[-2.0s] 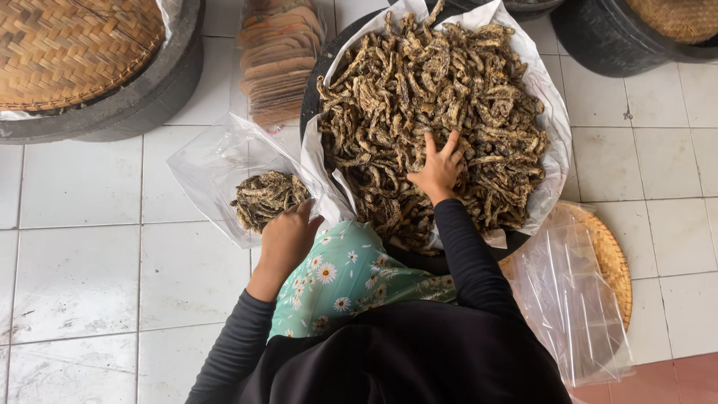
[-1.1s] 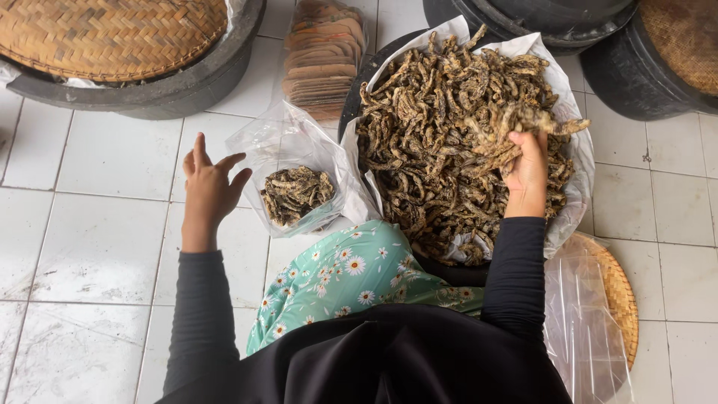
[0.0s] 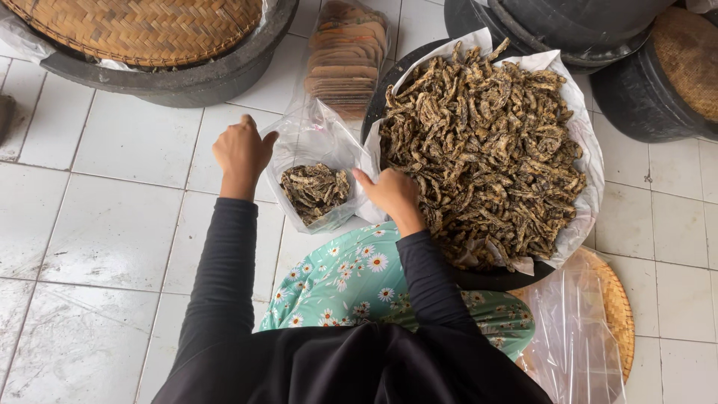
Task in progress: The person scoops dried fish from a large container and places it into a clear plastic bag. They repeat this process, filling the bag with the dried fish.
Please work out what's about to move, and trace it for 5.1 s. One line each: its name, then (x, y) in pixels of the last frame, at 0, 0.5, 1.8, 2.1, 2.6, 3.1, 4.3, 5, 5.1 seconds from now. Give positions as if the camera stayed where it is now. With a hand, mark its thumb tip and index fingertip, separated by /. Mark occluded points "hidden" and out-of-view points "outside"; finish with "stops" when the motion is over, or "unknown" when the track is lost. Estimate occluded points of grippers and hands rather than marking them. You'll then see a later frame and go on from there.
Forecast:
clear plastic bag of dried fish: (316, 174) (303, 192) (304, 165) (309, 154) stops
left hand: (270, 134)/(251, 130) (223, 156)/(226, 162) (271, 91)/(289, 86) (267, 81)/(278, 81) (291, 169)/(258, 171) (453, 241)/(461, 228) (356, 193)/(337, 165) (343, 203)/(342, 173) (335, 201)/(336, 171)
right hand: (357, 173)/(380, 194) (374, 156)/(374, 175) (339, 192)/(338, 195) (335, 190)/(316, 126) (362, 166)/(386, 118) (451, 154)/(491, 131) (441, 173)/(466, 142) (466, 172)/(481, 149) (478, 170)/(493, 151)

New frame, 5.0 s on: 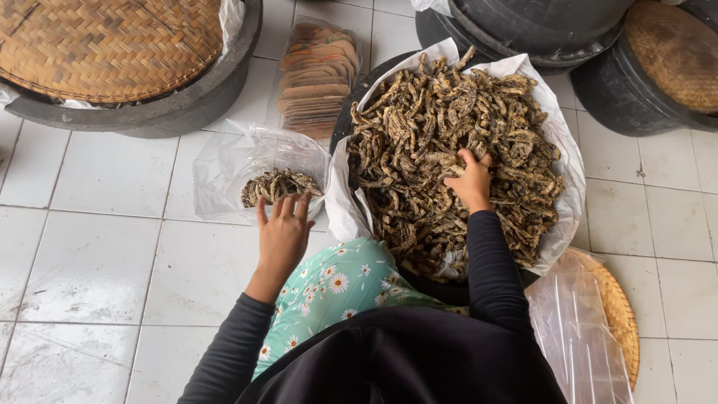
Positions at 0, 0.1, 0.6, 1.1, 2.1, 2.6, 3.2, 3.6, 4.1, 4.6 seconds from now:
handful of dried fish: (462, 164) (468, 160) (471, 139) (264, 182) hidden hidden hidden hidden hidden hidden
left hand: (312, 220)/(307, 190) (303, 218)/(301, 188) (300, 228)/(308, 212) (297, 230)/(301, 221) (294, 223)/(303, 218) (293, 221)/(303, 215) (291, 219)/(306, 212) (291, 219)/(304, 212) stops
right hand: (447, 180)/(461, 156) (458, 178)/(473, 158) (483, 162)/(496, 146) (266, 187)/(258, 161) (386, 252)/(381, 207) (413, 242)/(369, 228) (398, 213)/(401, 186) (411, 199)/(427, 173) (383, 224)/(414, 180) (398, 213)/(382, 176)

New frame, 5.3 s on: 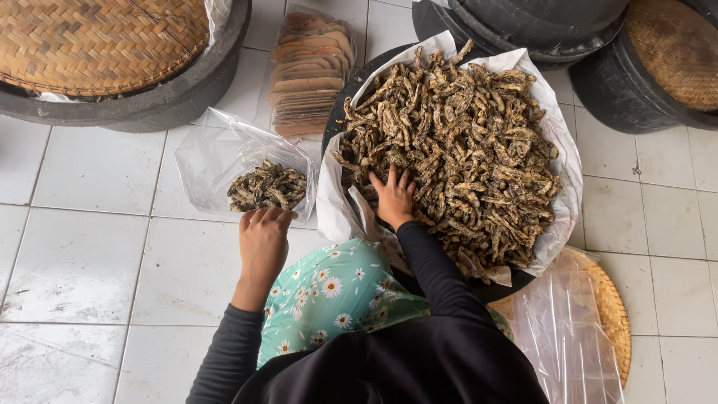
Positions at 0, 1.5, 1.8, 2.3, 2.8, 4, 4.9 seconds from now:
handful of dried fish: hidden (329, 123) (260, 176) hidden hidden hidden hidden
left hand: (280, 219)/(292, 213) (256, 239)/(268, 233) (258, 242)/(268, 238) (258, 244)/(269, 238) (258, 242)/(270, 236) (245, 214)/(239, 203) (225, 225)/(197, 185)
right hand: (388, 199)/(372, 169) (329, 115)/(322, 100) (238, 147)/(253, 152) (343, 142)/(359, 99) (370, 181)/(352, 137) (364, 170)/(353, 141) (316, 154)/(335, 106)

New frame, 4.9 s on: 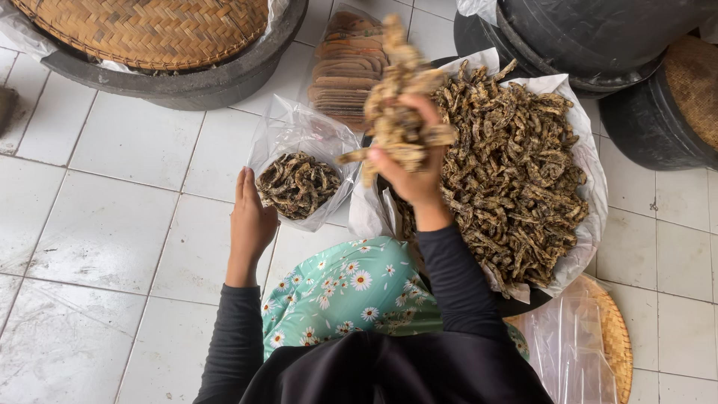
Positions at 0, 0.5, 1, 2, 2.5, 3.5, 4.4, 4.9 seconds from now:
handful of dried fish: (398, 112) (306, 180) hidden hidden hidden hidden hidden hidden
handful of dried fish: hidden hidden hidden hidden (442, 136) (297, 179) hidden hidden
left hand: (266, 209)/(247, 168) (269, 211)/(247, 171) (311, 208)/(284, 173) (349, 214)/(350, 193) (350, 213)/(343, 189) (284, 213)/(255, 181) (281, 219)/(254, 182) (278, 219)/(251, 182)
right hand: (375, 151)/(403, 109) (301, 178)/(321, 141) (413, 144)/(458, 111) (421, 161)/(428, 120) (429, 154)/(428, 131) (308, 153)/(310, 160) (429, 176)/(445, 164) (425, 218)/(433, 196)

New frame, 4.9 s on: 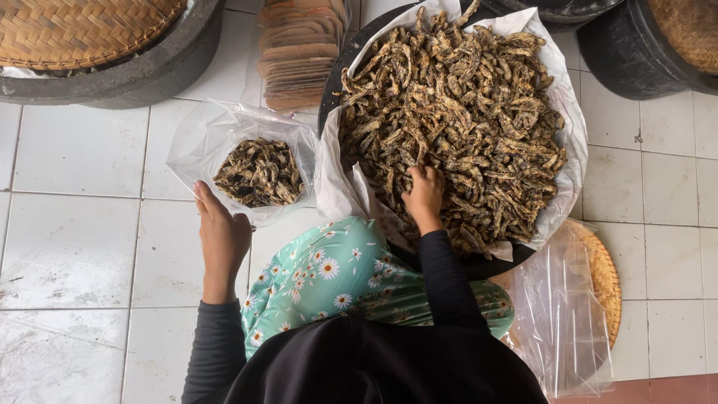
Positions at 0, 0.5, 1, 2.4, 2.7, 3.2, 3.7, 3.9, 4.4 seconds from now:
piece of dried fish: hidden hidden hidden (247, 138) (204, 133) hidden hidden hidden hidden
left hand: (235, 218)/(196, 183) (245, 204)/(198, 179) (241, 213)/(201, 186) (239, 135)/(227, 126) (185, 127)/(175, 122) (266, 179)/(223, 152) (235, 278)/(231, 279) (273, 251)/(256, 231) (217, 211)/(179, 211)
right hand: (399, 194)/(406, 170) (434, 194)/(426, 172) (417, 171)/(410, 148) (262, 145)/(262, 133) (282, 143)/(281, 135) (335, 142)/(358, 107) (412, 196)/(416, 157) (418, 200)/(412, 164) (421, 197)/(409, 170)

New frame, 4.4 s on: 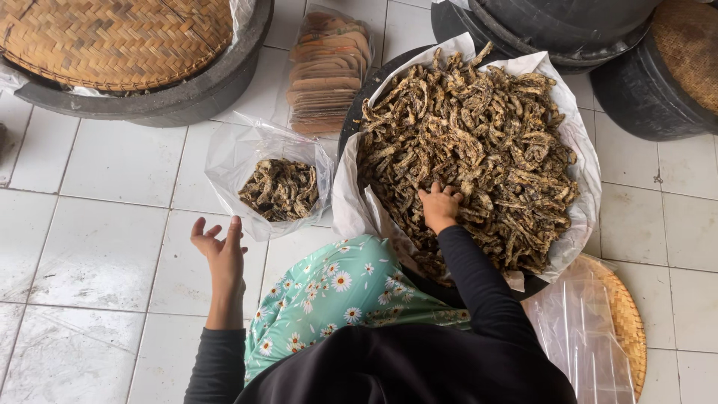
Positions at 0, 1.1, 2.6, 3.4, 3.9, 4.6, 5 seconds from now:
handful of dried fish: (443, 189) (247, 192) hidden hidden hidden hidden hidden
handful of dried fish: hidden hidden hidden (435, 246) (328, 165) hidden hidden
left hand: (237, 221)/(202, 220) (240, 215)/(208, 181) (233, 215)/(201, 180) (235, 218)/(203, 183) (246, 217)/(208, 185) (318, 190)/(311, 152) (452, 210)/(443, 188)
right hand: (434, 219)/(422, 191) (245, 210)/(229, 159) (439, 263)/(425, 244) (443, 260)/(431, 256) (323, 175)/(322, 162) (444, 277)/(454, 265) (455, 248)/(465, 202)

